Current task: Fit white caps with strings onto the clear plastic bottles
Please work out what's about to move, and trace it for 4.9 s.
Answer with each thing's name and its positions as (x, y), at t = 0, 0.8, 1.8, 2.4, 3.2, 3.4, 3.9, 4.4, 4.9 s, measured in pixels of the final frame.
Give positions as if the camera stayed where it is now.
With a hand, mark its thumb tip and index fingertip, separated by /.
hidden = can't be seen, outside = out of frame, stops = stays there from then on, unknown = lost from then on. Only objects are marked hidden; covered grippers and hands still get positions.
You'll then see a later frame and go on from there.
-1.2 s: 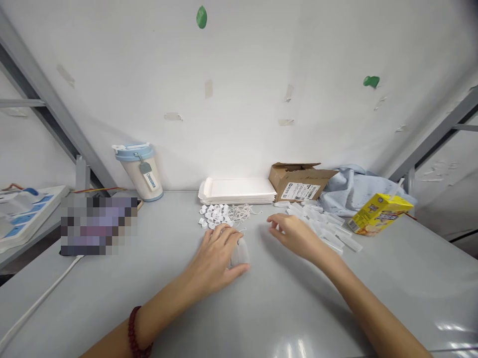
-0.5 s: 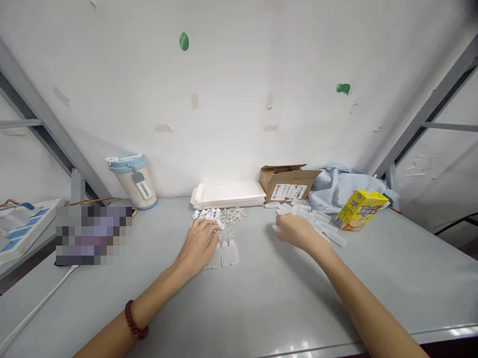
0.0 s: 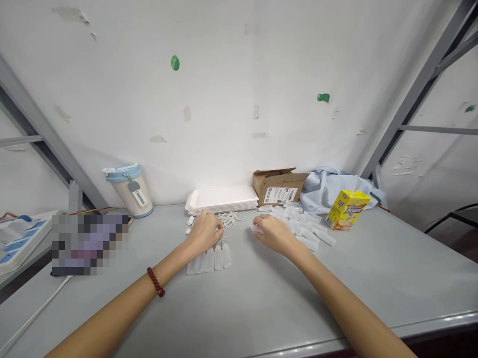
clear plastic bottle: (255, 229) (250, 227) (239, 229) (233, 241) (232, 239) (232, 238) (230, 240) (232, 236) (235, 245)
white cap with string: hidden (220, 207) (225, 222) (227, 234) (228, 235) (228, 234) (226, 234) (231, 229) (233, 233)
left hand: (221, 228)/(222, 234) (219, 205)/(217, 211) (224, 224)/(226, 224) (225, 236)/(228, 237) (226, 235)/(227, 234) (226, 236)/(229, 233) (226, 235)/(225, 241) (228, 243)/(229, 234) (235, 255)/(236, 231)
right hand: (258, 231)/(256, 227) (253, 230)/(250, 226) (240, 236)/(234, 220) (233, 245)/(227, 237) (233, 244)/(228, 231) (233, 244)/(227, 231) (231, 247)/(226, 237) (231, 239)/(225, 234) (234, 239)/(225, 241)

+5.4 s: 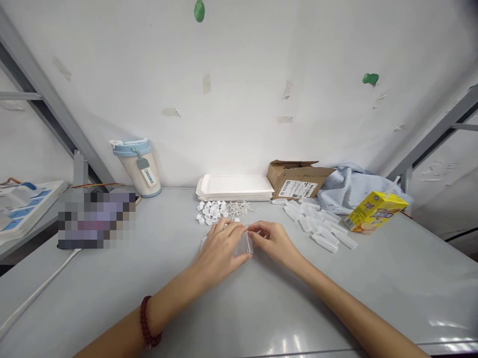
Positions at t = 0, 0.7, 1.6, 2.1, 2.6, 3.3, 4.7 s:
left hand: (249, 253)/(250, 234) (245, 260)/(246, 236) (233, 228)/(232, 221) (229, 220)/(233, 221) (237, 216)/(239, 218) (233, 211)/(231, 220) (228, 190)/(229, 194)
right hand: (251, 233)/(244, 234) (258, 243)/(248, 236) (255, 245)/(251, 227) (287, 212)/(279, 206) (290, 212)/(283, 207) (293, 214)/(286, 206) (292, 215)/(286, 210)

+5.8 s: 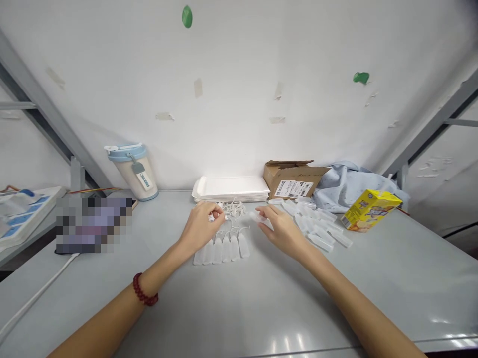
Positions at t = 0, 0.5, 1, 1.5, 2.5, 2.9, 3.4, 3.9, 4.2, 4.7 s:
clear plastic bottle: (258, 218) (247, 224) (247, 223) (245, 223) (247, 221) (247, 221) (246, 223) (244, 225) (244, 226) (242, 221)
white cap with string: (225, 214) (228, 220) (229, 220) (234, 223) (230, 220) (230, 220) (232, 221) (235, 219) (237, 219) (239, 213)
left hand: (221, 217)/(223, 222) (225, 221)/(227, 228) (225, 219)/(227, 226) (230, 226)/(233, 231) (226, 224)/(229, 229) (226, 223)/(229, 228) (226, 222)/(229, 228) (235, 222)/(235, 227) (238, 222)/(240, 223) (242, 227)/(242, 218)
right hand: (263, 223)/(257, 211) (252, 230)/(244, 218) (252, 229)/(245, 217) (251, 229)/(245, 217) (255, 225)/(249, 212) (254, 226)/(248, 213) (251, 228)/(245, 216) (250, 232)/(239, 219) (250, 233)/(238, 221) (247, 228)/(241, 218)

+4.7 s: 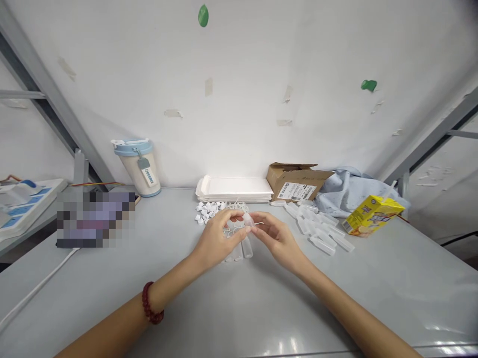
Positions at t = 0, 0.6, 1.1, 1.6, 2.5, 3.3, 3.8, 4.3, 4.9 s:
clear plastic bottle: (246, 248) (246, 248) (246, 248) (246, 248) (246, 248) (237, 247) (236, 245) (237, 245) (246, 245)
clear plastic bottle: (248, 221) (250, 231) (256, 240) (253, 243) (254, 245) (247, 246) (245, 245) (246, 244) (254, 244)
white cap with string: (245, 213) (248, 218) hidden hidden (251, 232) (245, 234) (243, 233) (244, 232) (252, 232)
row of capped clear bottles: (230, 255) (230, 255) (230, 255) (230, 255) (230, 255) (220, 247) (219, 245) (218, 245) (222, 246)
left hand: (248, 227)/(247, 218) (251, 238)/(253, 219) (262, 249)/(260, 233) (258, 255)/(257, 236) (228, 226)/(223, 215) (231, 273)/(227, 230) (229, 265)/(225, 226) (229, 264)/(225, 225) (214, 207)/(215, 209)
right hand: (253, 228)/(247, 218) (254, 224)/(247, 224) (257, 227)/(254, 226) (258, 235)/(254, 230) (256, 232)/(255, 230) (230, 273)/(239, 219) (230, 267)/(236, 222) (229, 265)/(234, 224) (286, 202)/(281, 197)

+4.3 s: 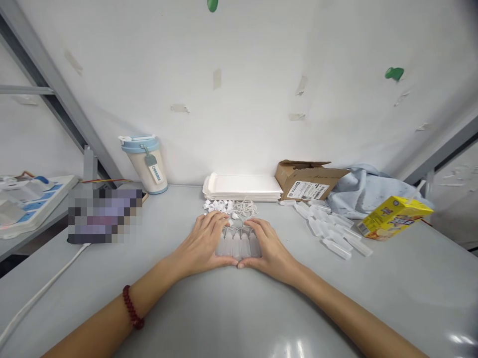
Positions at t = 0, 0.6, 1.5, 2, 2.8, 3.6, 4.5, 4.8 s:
clear plastic bottle: (246, 246) (256, 249) stops
clear plastic bottle: (255, 245) (265, 247) stops
clear plastic bottle: hidden hidden hidden hidden (282, 212) (269, 219) (276, 213) (276, 209)
white cap with string: hidden hidden hidden hidden (244, 188) (266, 210) (276, 205) (273, 203)
row of capped clear bottles: (227, 246) (237, 251) stops
left hand: (237, 266)/(233, 225) (222, 206)/(222, 207) (243, 205)/(248, 206) (241, 206)/(246, 211) (246, 188)/(246, 189) (263, 209)/(270, 214) (269, 208)/(279, 211) (270, 207)/(277, 206)
right hand: (237, 266)/(242, 224) (296, 201)/(291, 196) (297, 212)/(284, 209) (304, 216)/(288, 211) (283, 212)/(274, 206) (268, 221)/(262, 212) (273, 216)/(274, 204) (275, 213)/(280, 207)

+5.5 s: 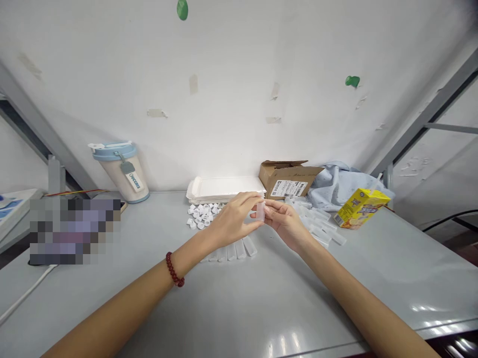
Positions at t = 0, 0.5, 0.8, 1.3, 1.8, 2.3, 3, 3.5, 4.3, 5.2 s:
clear plastic bottle: (260, 212) (259, 219) (261, 216) (257, 224) (257, 237) (259, 239) (257, 245) stops
white cap with string: (261, 201) (261, 210) (262, 206) (255, 214) (250, 228) (252, 230) hidden hidden hidden (252, 232)
left hand: (262, 221)/(269, 203) (260, 224)/(271, 213) (263, 224)/(269, 209) (259, 235)/(258, 217) (256, 255)/(245, 236) (258, 258)/(247, 242) (256, 260)/(251, 241) (258, 257)/(251, 241) (258, 259)/(253, 239) (229, 203)/(233, 203)
right hand: (264, 206)/(256, 202) (259, 215)/(252, 214) (261, 211)/(252, 213) (253, 219)/(253, 218) (253, 231)/(252, 229) (252, 232)/(253, 228) (262, 259)/(252, 231) (260, 259)/(253, 237) (256, 258)/(255, 237) (273, 213)/(274, 208)

